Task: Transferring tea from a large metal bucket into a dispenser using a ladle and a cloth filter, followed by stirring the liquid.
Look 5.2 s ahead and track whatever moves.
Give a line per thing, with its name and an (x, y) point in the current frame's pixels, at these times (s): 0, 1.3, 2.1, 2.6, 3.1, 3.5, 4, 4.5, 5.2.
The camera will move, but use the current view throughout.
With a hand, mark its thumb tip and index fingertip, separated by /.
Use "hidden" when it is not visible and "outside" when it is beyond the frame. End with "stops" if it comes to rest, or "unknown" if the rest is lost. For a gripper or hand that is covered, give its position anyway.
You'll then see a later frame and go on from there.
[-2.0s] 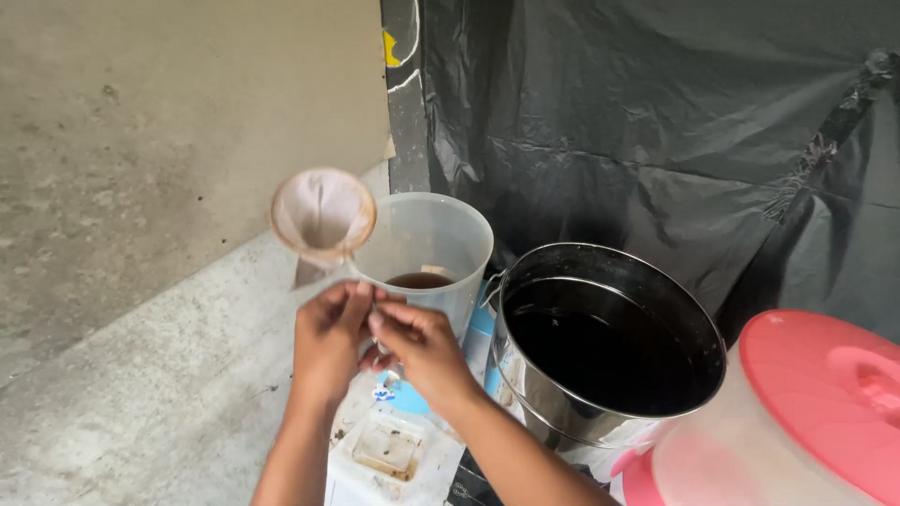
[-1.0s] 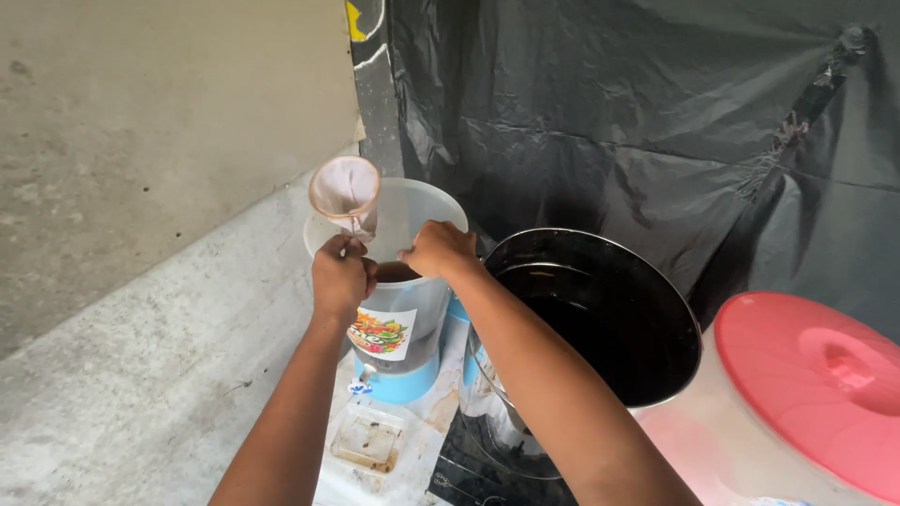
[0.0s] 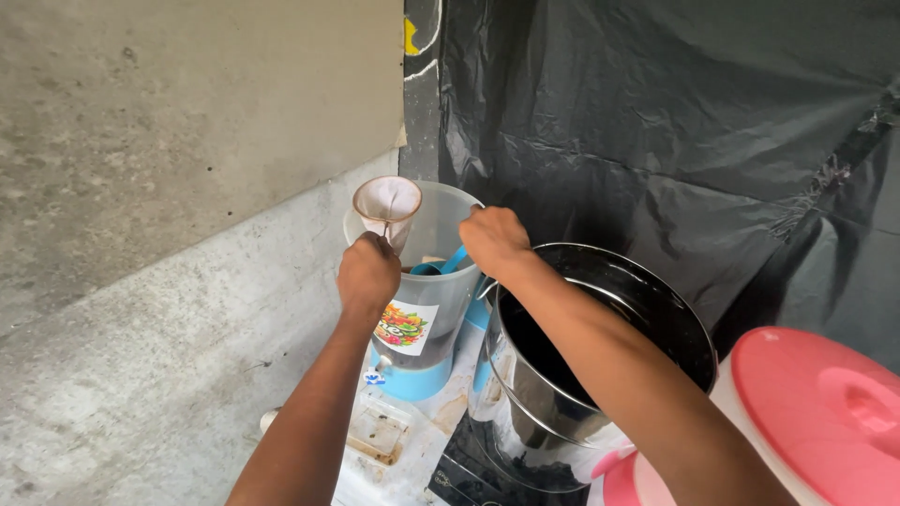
cloth filter with wire handle: (387, 207) (409, 209) (411, 230) (415, 234) (407, 230) (407, 232) (409, 231) stops
blue plastic ladle: (442, 267) (499, 232) (564, 220) (610, 296) (617, 301) (575, 309) (595, 312) (595, 325) (594, 324)
left hand: (381, 244)/(383, 253) (401, 253)/(399, 254) (398, 262)/(389, 264) (398, 261)/(386, 262) (391, 267)/(384, 268) (390, 275)/(387, 273) (403, 278)/(390, 274) (401, 276)/(397, 272) (392, 268)/(392, 270)
right hand: (481, 233)/(481, 245) (603, 255)/(577, 244) (737, 218)/(717, 203) (793, 256)/(758, 256) (751, 282)/(728, 265) (691, 300)/(667, 282) (711, 299)/(684, 281) (699, 307)/(678, 294) (693, 297)/(682, 298)

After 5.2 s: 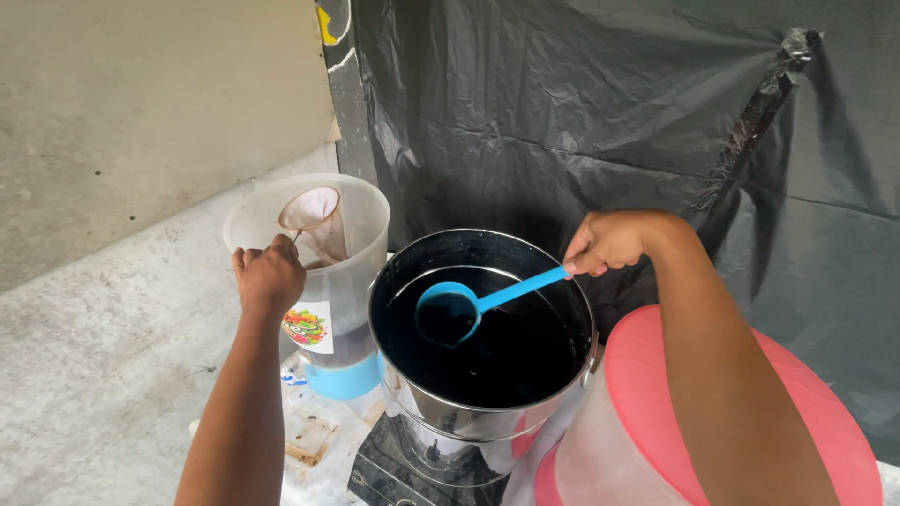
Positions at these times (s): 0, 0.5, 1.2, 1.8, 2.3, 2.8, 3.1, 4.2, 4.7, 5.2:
cloth filter with wire handle: (312, 216) (311, 218) (309, 219) (313, 218) (305, 213) (309, 217) (312, 218) (320, 219) (328, 227) (320, 234)
blue plastic ladle: (478, 305) (490, 283) (500, 303) (504, 328) (480, 313) (483, 275) (486, 269) (492, 236) (479, 212) (396, 166)
left hand: (289, 259)/(293, 261) (290, 259)/(293, 262) (285, 256)/(290, 261) (291, 255)/(295, 260) (297, 263)/(292, 260) (295, 266)/(298, 257) (302, 262)/(299, 259) (311, 262)/(301, 263) (304, 260)/(304, 267) (299, 267)/(303, 269)
right hand: (570, 272)/(566, 274) (586, 256)/(581, 248) (594, 279)/(583, 262) (580, 287)/(592, 289) (580, 278)/(585, 286) (584, 250)/(595, 267) (586, 247)/(592, 259) (603, 209)/(613, 231) (603, 179)/(609, 204) (482, 151)/(497, 159)

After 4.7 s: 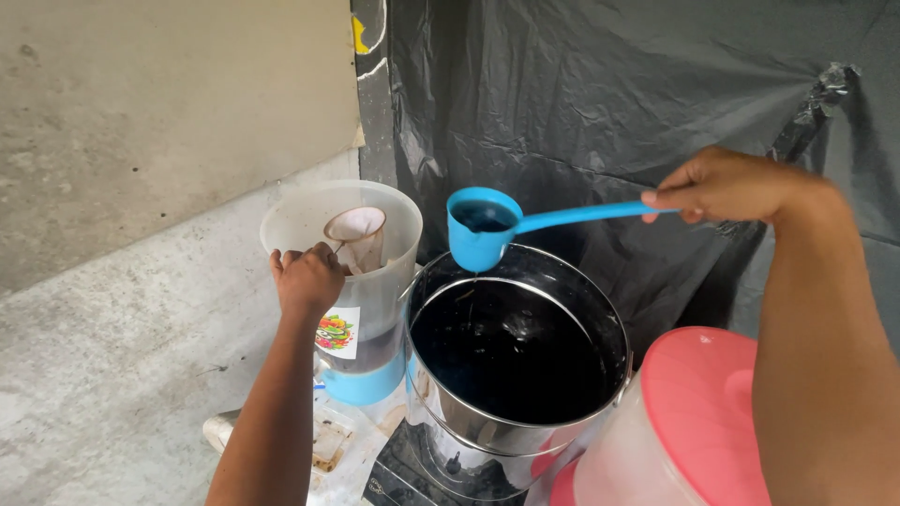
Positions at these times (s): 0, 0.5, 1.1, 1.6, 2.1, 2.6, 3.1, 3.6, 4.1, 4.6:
cloth filter with wire handle: (356, 232) (347, 238) (341, 237) stops
blue plastic ladle: (515, 225) (432, 176) (389, 175) (379, 183) stops
left hand: (331, 263)/(329, 270) (325, 270)/(328, 271) (321, 273)/(324, 271) (319, 274)/(320, 269) (318, 270)/(315, 265) (314, 267)/(313, 268) stops
right hand: (642, 199)/(645, 223) (518, 166)/(531, 173) (461, 170)/(471, 178) (451, 181)/(461, 188) (438, 186)/(454, 184) (440, 186)/(457, 186) (443, 192)/(459, 191) (436, 197)/(452, 196) (437, 201)/(451, 193) (436, 199)/(448, 183)

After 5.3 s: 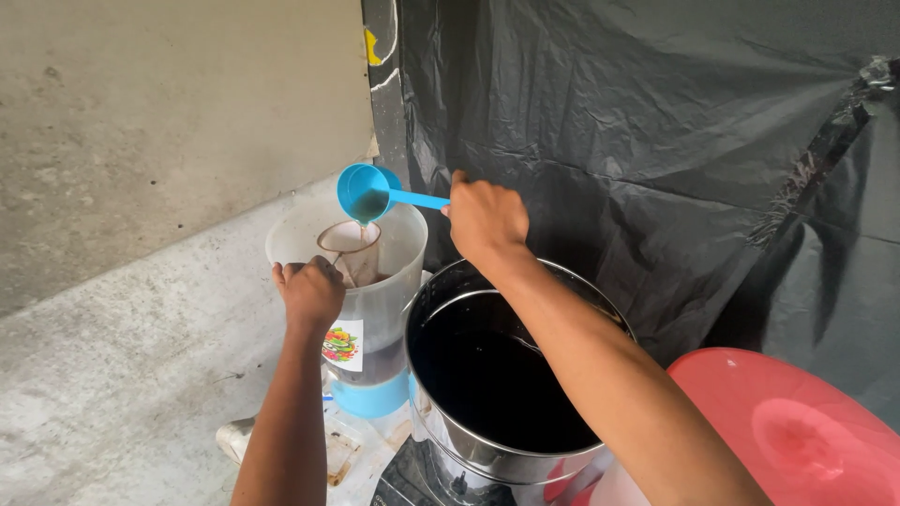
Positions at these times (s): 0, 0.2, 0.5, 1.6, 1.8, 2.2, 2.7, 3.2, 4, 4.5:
blue plastic ladle: (385, 194) (385, 195) (382, 191) (388, 182) (429, 175) (501, 289) (522, 338) (505, 341) (504, 350) (501, 367)
right hand: (451, 210)/(466, 182) (450, 212)/(464, 182) (449, 210)/(461, 180) (477, 209)/(482, 190) (533, 190)/(538, 189) (644, 253)/(654, 269) (643, 294)/(627, 294) (617, 303)/(606, 291) (616, 316)/(606, 304) (597, 328)/(595, 322)

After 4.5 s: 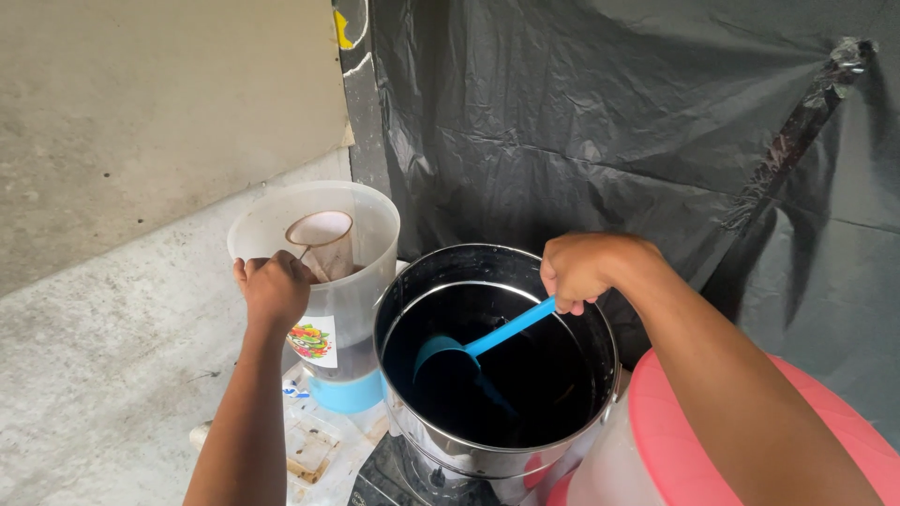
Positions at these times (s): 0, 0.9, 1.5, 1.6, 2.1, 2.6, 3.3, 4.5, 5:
blue plastic ladle: (471, 350) (501, 312) (480, 241) (465, 222) (385, 159) (357, 165) (352, 168) (343, 173) (340, 167)
right hand: (565, 309)/(563, 304) (597, 270)/(607, 271) (625, 224)/(635, 248) (603, 208)/(620, 233) (472, 165)/(491, 174) (431, 182)/(453, 175) (423, 192)/(442, 190) (424, 203)/(434, 177) (437, 212)/(446, 194)

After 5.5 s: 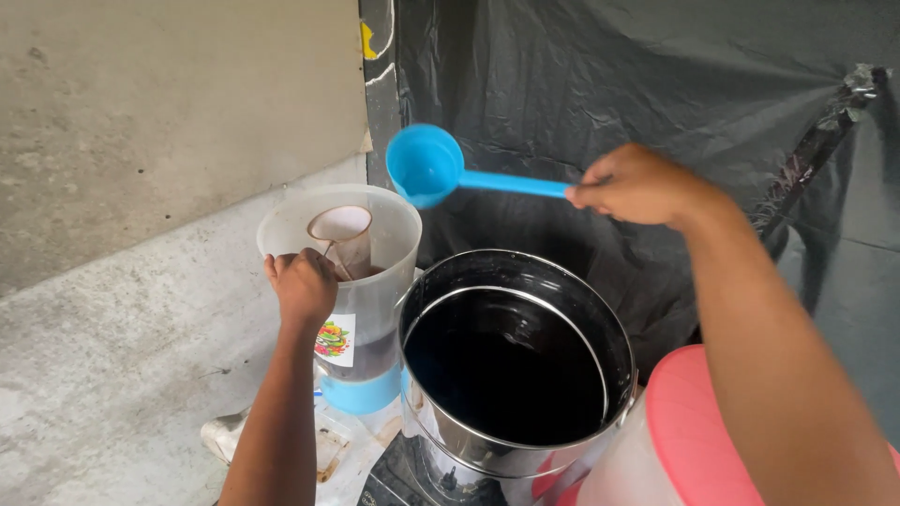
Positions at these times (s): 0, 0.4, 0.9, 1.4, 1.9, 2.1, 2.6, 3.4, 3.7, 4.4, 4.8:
blue plastic ladle: (457, 174) (500, 282) (525, 306) (506, 305) (494, 319) (490, 326) (485, 328) (505, 279) (479, 222) (392, 180) (384, 181)
right hand: (568, 198)/(583, 206) (641, 247)/(639, 267) (624, 273)/(619, 272) (595, 289)/(592, 287) (584, 302)/(580, 296) (581, 307)/(577, 301) (574, 307)/(575, 296) (632, 256)/(642, 272) (600, 209)/(610, 227) (459, 186)/(474, 189) (451, 193)/(465, 188)

